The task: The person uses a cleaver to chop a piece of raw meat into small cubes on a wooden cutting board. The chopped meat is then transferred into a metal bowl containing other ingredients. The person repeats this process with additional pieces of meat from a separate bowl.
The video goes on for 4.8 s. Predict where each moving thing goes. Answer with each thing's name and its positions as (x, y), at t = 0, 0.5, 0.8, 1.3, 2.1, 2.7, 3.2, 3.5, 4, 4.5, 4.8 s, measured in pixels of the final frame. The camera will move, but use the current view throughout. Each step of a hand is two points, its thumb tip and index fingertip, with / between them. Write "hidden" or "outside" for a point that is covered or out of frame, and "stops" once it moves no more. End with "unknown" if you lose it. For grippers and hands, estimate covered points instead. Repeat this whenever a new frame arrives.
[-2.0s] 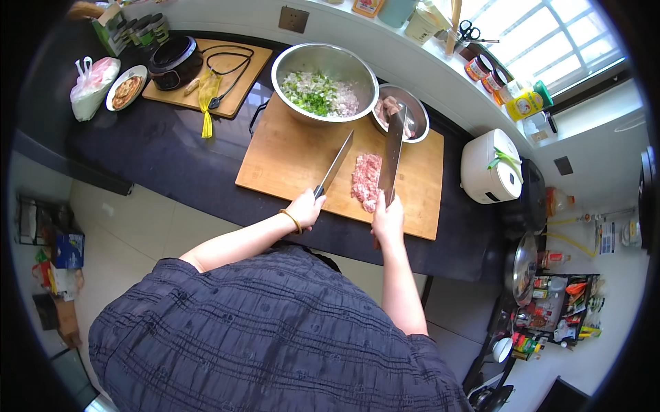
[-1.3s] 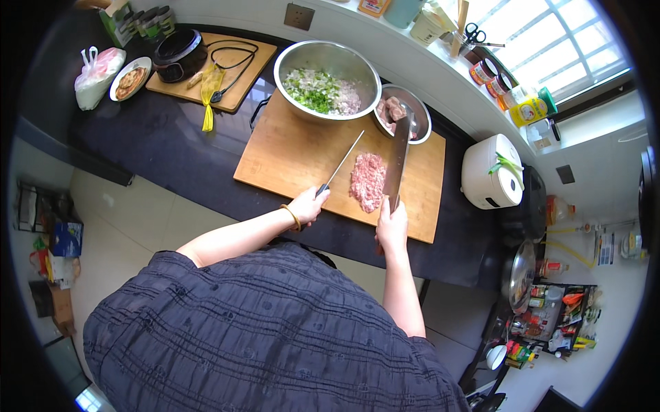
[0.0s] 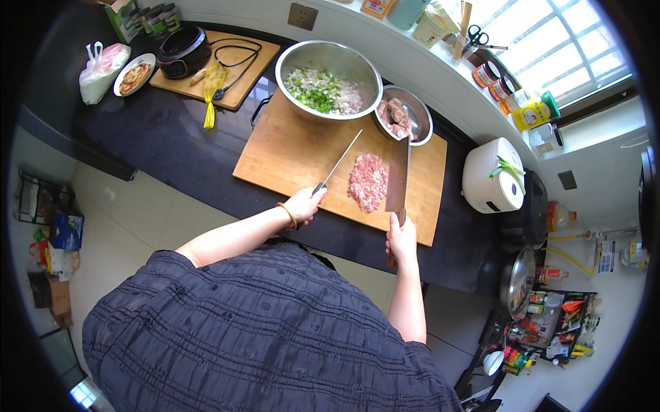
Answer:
wooden-handled cleaver: (399, 174) (408, 210) (391, 184) (379, 174) (394, 169) (394, 156) (381, 176) (378, 174) (390, 165) (372, 177) (375, 172)
left hand: (326, 189)/(319, 203) (327, 190)/(319, 204) (326, 190)/(318, 204) (326, 188)/(319, 202) (328, 187)/(320, 202) (326, 187)/(318, 201) (324, 188)/(318, 203) (323, 189)/(316, 205) (321, 188)/(314, 203) (317, 191)/(311, 207) (313, 191)/(308, 207)
right hand: (393, 214)/(391, 223) (406, 239)/(397, 250) (379, 212)/(376, 224) (371, 213)/(379, 221) (385, 209)/(385, 218) (393, 198)/(393, 208) (379, 210)/(378, 222) (374, 209)/(376, 220) (384, 199)/(384, 212) (368, 215)/(369, 227) (371, 213)/(369, 222)

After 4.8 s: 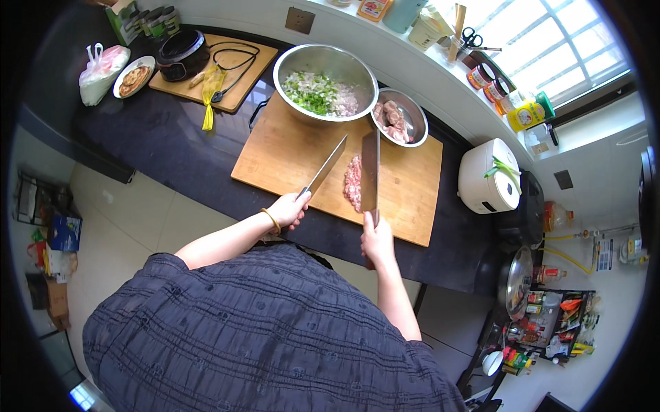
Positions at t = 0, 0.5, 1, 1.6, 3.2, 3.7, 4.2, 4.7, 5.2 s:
wooden-handled cleaver: (370, 173) (358, 176) (399, 167) (391, 172) (392, 171) (395, 205) (356, 179) (375, 178) (383, 178)
black-handled knife: (329, 164) (323, 162) (323, 161) (323, 162) hidden (324, 163) (325, 159) (326, 156) (343, 159)
right hand: (366, 213)/(365, 223) (358, 209)/(357, 222) (395, 206)/(393, 219) (389, 209)/(389, 223) (389, 208)/(390, 219) (391, 234)/(382, 245) (354, 217)/(365, 223) (374, 213)/(373, 226) (374, 211)/(376, 218)

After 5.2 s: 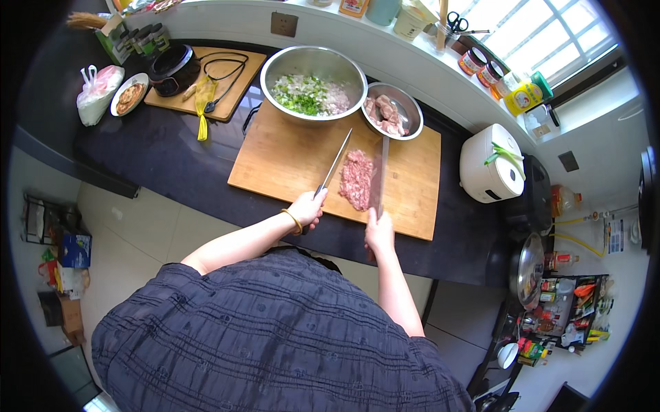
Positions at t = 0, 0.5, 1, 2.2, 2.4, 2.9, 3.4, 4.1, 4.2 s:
wooden-handled cleaver: (379, 174) (382, 171) (381, 182) (366, 165) (336, 200) (359, 174) (391, 179) (375, 171) (375, 171)
black-handled knife: (337, 158) (338, 158) (339, 159) (315, 167) (305, 167) (298, 165) (310, 168) (327, 172) (326, 173)
left hand: (327, 189)/(322, 205) (327, 190)/(322, 206) (325, 189)/(321, 205) (301, 195)/(297, 211) (289, 193)/(285, 211) (283, 191)/(279, 209) unknown
right hand: (373, 208)/(376, 215) (376, 205)/(376, 214) (374, 213)/(374, 222) (360, 209)/(367, 213) (346, 244)/(358, 247) (363, 209)/(373, 212) (399, 210)/(395, 224) (389, 204)/(397, 206) (390, 202)/(397, 206)

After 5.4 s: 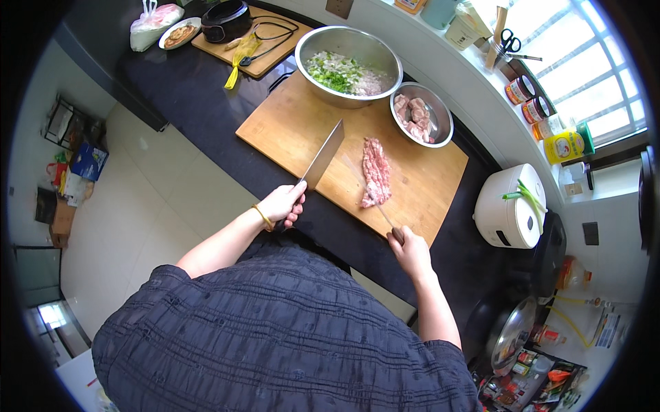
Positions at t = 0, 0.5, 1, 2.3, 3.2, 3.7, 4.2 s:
wooden-handled cleaver: (379, 208) (419, 189) (399, 195) (402, 182) (410, 198) (436, 208) (423, 207)
black-handled knife: (325, 154) (329, 146) (331, 136) (330, 137) (338, 138) (345, 142) (351, 146)
left hand: (305, 182)/(301, 201) (296, 157)/(291, 178) (295, 143)/(287, 159) (297, 146)/(287, 159) (307, 151)/(296, 162) unknown
right hand: (390, 233)/(399, 237) (404, 227)/(399, 240) (384, 231)/(378, 244) (372, 210)/(366, 220) (384, 226)/(374, 236) (401, 229)/(391, 238) (398, 228)/(391, 237)

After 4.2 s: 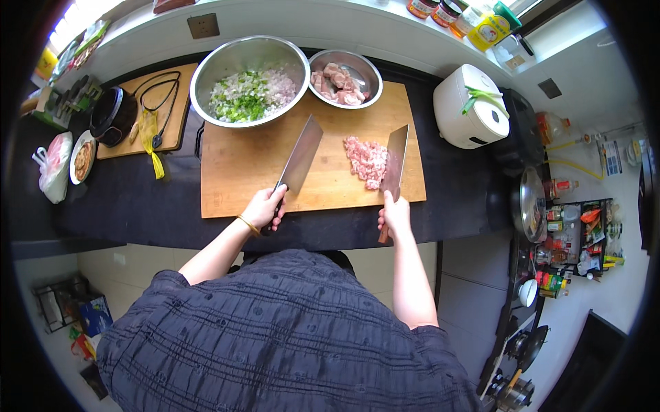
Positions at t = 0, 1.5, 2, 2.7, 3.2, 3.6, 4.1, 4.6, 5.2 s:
wooden-handled cleaver: (395, 161) (375, 161) (398, 144) (366, 148) (361, 148) (363, 156) (410, 168) (367, 162) (330, 101)
black-handled knife: (302, 153) (309, 156) (307, 158) (305, 163) (297, 164) (300, 163) (314, 152) (329, 158) (291, 125)
pile of chopped raw meat: (366, 162) (366, 162) (366, 162) (366, 162) (366, 162) (366, 162) (366, 162) (354, 154) (312, 94)
left hand: (285, 185)/(284, 202) (293, 186)/(290, 202) (289, 190)/(286, 205) (289, 198)/(287, 215) (286, 201)/(287, 217) (290, 201)/(291, 218) (304, 186)/(308, 202) (321, 192)/(325, 210) (288, 162)/(293, 180)
right hand: (386, 191)/(385, 202) (368, 195)/(367, 200) (386, 198)/(389, 203) (382, 193)/(387, 193) (385, 192)/(389, 190) (387, 193)/(393, 193) (419, 200)/(414, 208) (368, 194)/(366, 202) (343, 154)/(342, 158)

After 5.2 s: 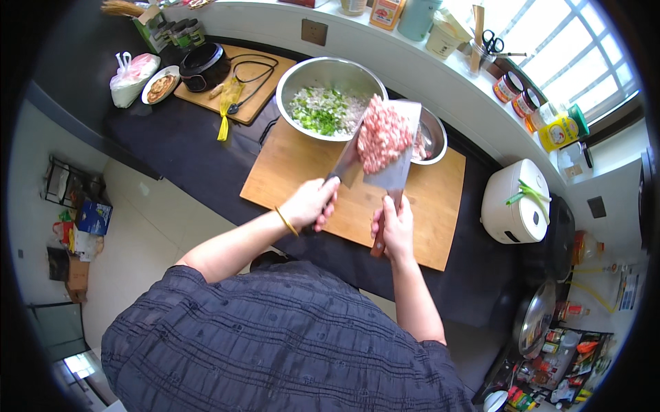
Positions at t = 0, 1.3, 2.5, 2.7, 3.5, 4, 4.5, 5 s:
wooden-handled cleaver: (394, 146) (359, 87) (379, 228) (372, 220) (364, 120) (363, 116) (387, 110) (349, 101)
black-handled knife: (353, 151) (329, 94) (335, 196) (341, 197) (338, 120) (308, 83) (322, 95) (315, 111)
pile of chopped raw meat: (383, 135) (322, 108) stops
left hand: (337, 181)/(333, 199) (313, 128)/(310, 148) (303, 219)/(300, 236) (305, 221)/(301, 236) (297, 152)/(284, 145) (288, 106)/(290, 127) (289, 128)/(278, 127) (281, 137)/(270, 123)
right hand: (386, 197)/(384, 200) (361, 125)/(362, 124) (369, 265)/(359, 269) (366, 259)/(355, 263) (382, 163)/(374, 171) (367, 168)/(367, 173) (386, 166)/(388, 169) (378, 160)/(386, 144)

